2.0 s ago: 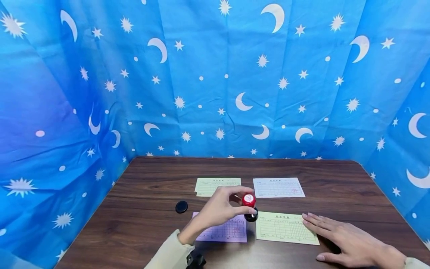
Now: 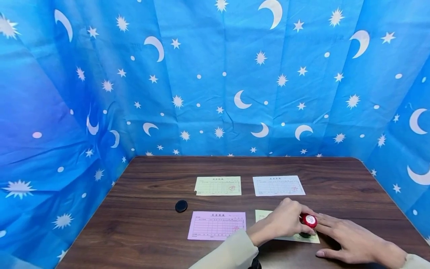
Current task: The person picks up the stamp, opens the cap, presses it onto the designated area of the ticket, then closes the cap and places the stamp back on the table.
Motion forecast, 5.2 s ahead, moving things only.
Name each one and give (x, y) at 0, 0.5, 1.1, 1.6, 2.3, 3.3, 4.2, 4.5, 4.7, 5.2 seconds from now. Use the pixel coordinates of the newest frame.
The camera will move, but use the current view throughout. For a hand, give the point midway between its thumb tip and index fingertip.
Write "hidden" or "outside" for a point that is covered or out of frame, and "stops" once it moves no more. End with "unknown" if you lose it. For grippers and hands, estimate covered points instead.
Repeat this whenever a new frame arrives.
red and black stamp: (308, 225) (308, 226) (311, 226) (311, 226) (309, 226) (251, 203) (187, 189) (173, 189) (166, 188) (154, 188)
left hand: (305, 221) (301, 225) (303, 224) (303, 226) (300, 224) (245, 203) (180, 185) (166, 185) (159, 185) (147, 184)
right hand: (299, 234) (299, 235) (301, 234) (301, 234) (299, 233) (288, 223) (234, 201) (216, 200) (206, 199) (183, 200)

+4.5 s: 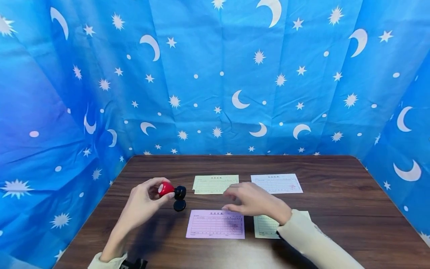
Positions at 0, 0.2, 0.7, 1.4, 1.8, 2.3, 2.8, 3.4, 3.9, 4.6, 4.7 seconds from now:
red and black stamp: (171, 191) (164, 190) (152, 190) (149, 190) (153, 191) (152, 191) (165, 192) (195, 193) (218, 195) (226, 199) (227, 199)
round black stamp cap: (179, 205) (179, 205) (179, 205) (178, 204) (179, 205) (181, 207) (193, 198) (217, 192) (236, 194) (240, 199) (240, 199)
left hand: (164, 187) (157, 187) (145, 186) (142, 186) (145, 187) (145, 187) (157, 190) (185, 191) (205, 193) (213, 198) (213, 199)
right hand: (214, 201) (205, 200) (182, 201) (167, 202) (170, 205) (172, 208) (182, 199) (206, 193) (224, 194) (228, 198) (228, 199)

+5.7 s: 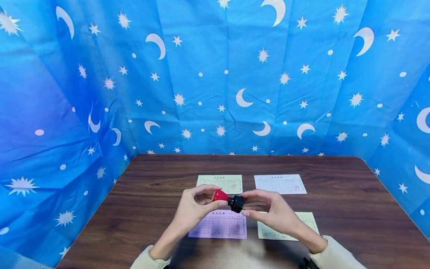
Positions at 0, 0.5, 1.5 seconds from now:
red and black stamp: (227, 200) (204, 192) (181, 194)
round black stamp cap: (240, 205) (214, 198) (184, 202)
left hand: (214, 195) (194, 184) (175, 188)
right hand: (232, 202) (244, 201) (262, 196)

